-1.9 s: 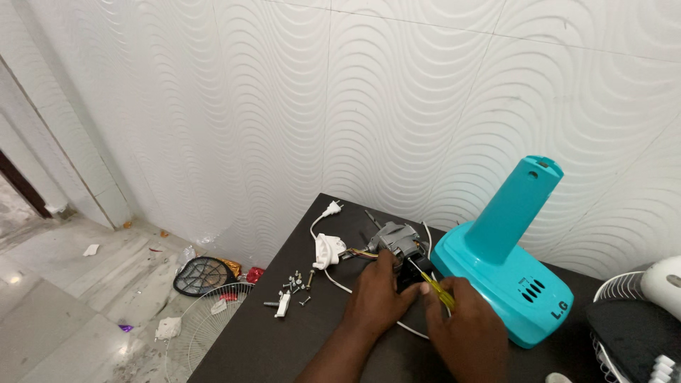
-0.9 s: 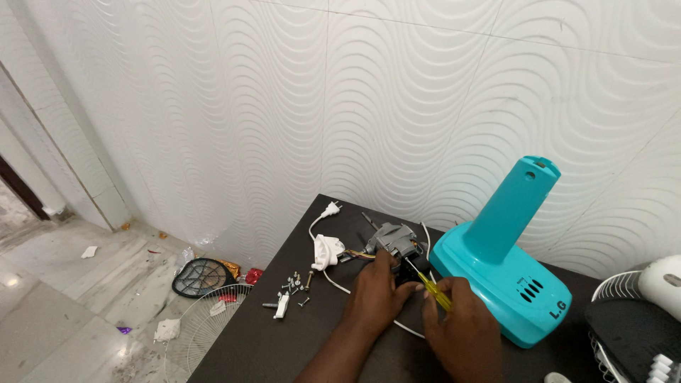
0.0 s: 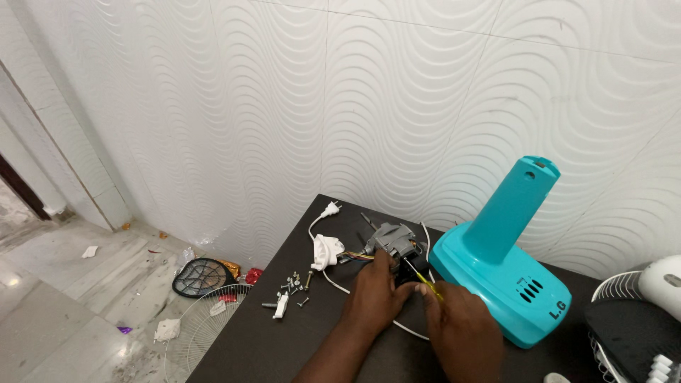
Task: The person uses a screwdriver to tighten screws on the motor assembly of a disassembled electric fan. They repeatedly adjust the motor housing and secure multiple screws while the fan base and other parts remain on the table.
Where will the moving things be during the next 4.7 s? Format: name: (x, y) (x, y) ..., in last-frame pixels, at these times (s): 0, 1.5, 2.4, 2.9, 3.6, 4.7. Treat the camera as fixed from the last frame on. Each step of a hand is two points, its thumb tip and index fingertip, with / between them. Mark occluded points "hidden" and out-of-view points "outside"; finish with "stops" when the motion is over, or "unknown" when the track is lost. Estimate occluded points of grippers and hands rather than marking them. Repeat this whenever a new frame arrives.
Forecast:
grey fan motor with black bracket: (397, 246) (400, 241) (417, 250) (421, 252) (420, 253) (415, 248)
yellow-handled screwdriver: (429, 284) (460, 278) (469, 291) (458, 295) (469, 294) (467, 286)
left hand: (417, 286)/(392, 268) (386, 248)/(385, 255) (413, 268)/(405, 269) (418, 272)/(409, 271) (419, 272)/(409, 271) (412, 267)/(403, 262)
right hand: (422, 291)/(436, 289) (426, 286)/(448, 274) (425, 288)/(462, 253) (430, 283)/(446, 289) (429, 283)/(451, 263) (423, 288)/(442, 263)

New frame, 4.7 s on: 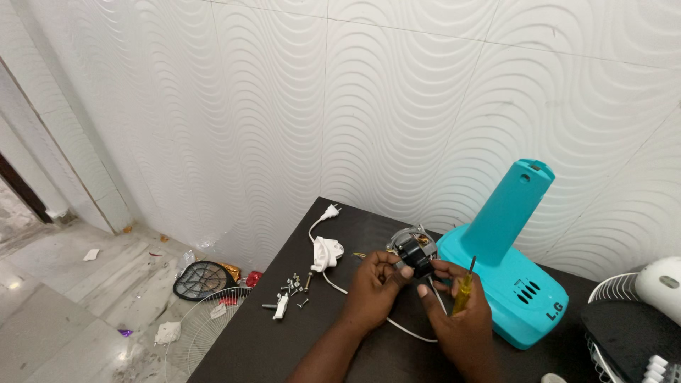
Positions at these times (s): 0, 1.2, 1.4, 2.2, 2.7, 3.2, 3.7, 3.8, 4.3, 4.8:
grey fan motor with black bracket: (413, 250) (410, 245) (407, 244) (387, 247) (390, 252) (391, 251) (392, 251) (390, 250) (382, 251) (381, 252)
yellow-handled screwdriver: (465, 287) (452, 290) (449, 291) (430, 281) (438, 280) (437, 282) (437, 281) (436, 280) (433, 278) (420, 283)
left hand: (410, 269)/(401, 263) (417, 264)/(391, 221) (407, 258)/(388, 219) (395, 257)/(360, 244) (403, 269)/(369, 252) (400, 269)/(373, 244) (400, 270)/(373, 243) (397, 270)/(372, 246) (373, 258)/(346, 240) (281, 255)/(280, 254)
right hand: (421, 289)/(440, 264) (418, 288)/(444, 251) (416, 291)/(444, 251) (411, 297)/(426, 288) (421, 292)/(434, 287) (421, 293)/(434, 287) (418, 289)/(431, 285) (417, 289)/(428, 282) (414, 286)/(424, 272) (402, 287)/(418, 294)

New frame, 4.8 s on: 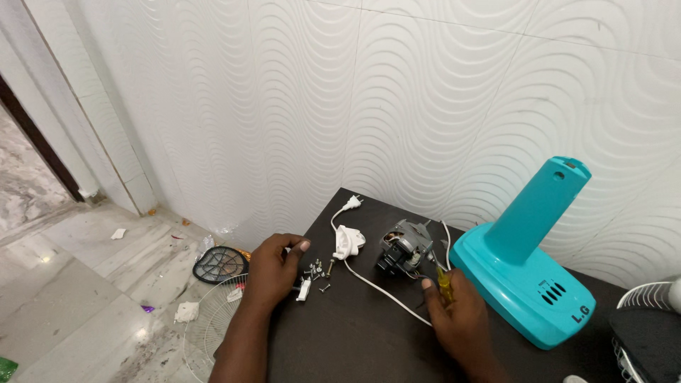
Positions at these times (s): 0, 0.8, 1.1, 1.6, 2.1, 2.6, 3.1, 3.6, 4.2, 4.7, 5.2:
yellow-handled screwdriver: (443, 281) (417, 295) (416, 294) (414, 295) (415, 295) (416, 294) (416, 293) (415, 293) (417, 291) (421, 294) (422, 299)
left hand: (306, 243)/(305, 242) (300, 257)/(306, 251) (298, 261)/(311, 250) (292, 259)/(302, 261) (296, 268)/(297, 267) (298, 279)/(299, 272) (298, 279)/(301, 274) (297, 279)/(298, 277) (297, 265)/(300, 262) (398, 288)/(397, 279) (401, 288)/(395, 272)
right hand: (424, 283)/(440, 292) (407, 301)/(420, 305) (406, 302)/(418, 305) (405, 302)/(417, 304) (406, 302)/(417, 307) (406, 301)/(417, 305) (406, 300)/(418, 307) (406, 301)/(418, 308) (407, 300)/(415, 300) (413, 298)/(415, 289) (413, 302)/(414, 288)

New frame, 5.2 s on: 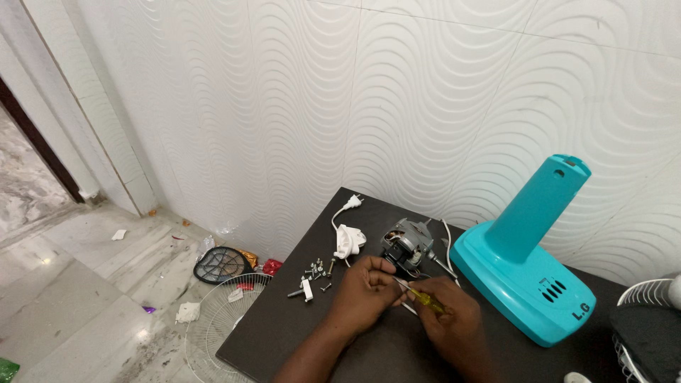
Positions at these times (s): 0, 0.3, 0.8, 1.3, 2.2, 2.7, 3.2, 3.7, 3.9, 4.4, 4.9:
yellow-handled screwdriver: (420, 296) (425, 286) (438, 279) (444, 276) (442, 263) stops
left hand: (400, 285)/(394, 270) (399, 278)/(380, 248) (416, 274)/(394, 254) (417, 273)/(398, 234) (422, 291)/(397, 248) (425, 290)/(398, 248) (424, 290)/(398, 249) (423, 285)/(408, 244) stops
right hand: (412, 299)/(412, 285) (416, 288)/(420, 280) (424, 277)/(427, 273) (431, 273)/(432, 272) (426, 260)/(426, 259) stops

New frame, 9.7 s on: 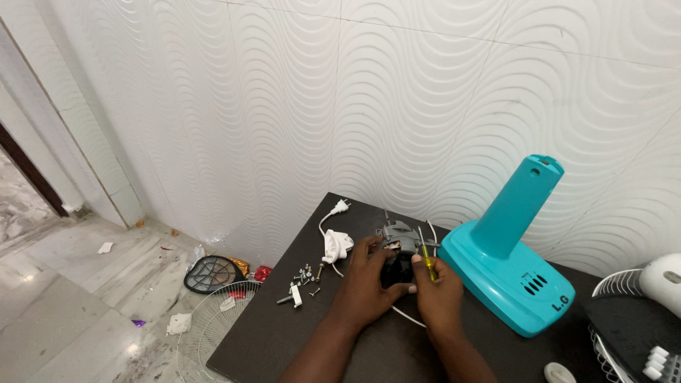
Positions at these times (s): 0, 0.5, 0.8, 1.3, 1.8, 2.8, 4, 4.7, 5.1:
yellow-handled screwdriver: (428, 261) (424, 262) (429, 264) (421, 262) (428, 261) (427, 260) (443, 276) stops
left hand: (412, 288)/(392, 253) (391, 262)/(384, 259) (394, 267)/(384, 265) (393, 265)/(396, 232) (395, 270)/(393, 238) (397, 269)/(392, 237) (395, 265)/(384, 234) stops
right hand: (415, 256)/(411, 267) (411, 260)/(411, 273) (414, 260)/(412, 271) (413, 263)/(414, 262) (414, 258)/(418, 256) (414, 258)/(424, 253) (439, 282)/(444, 271) stops

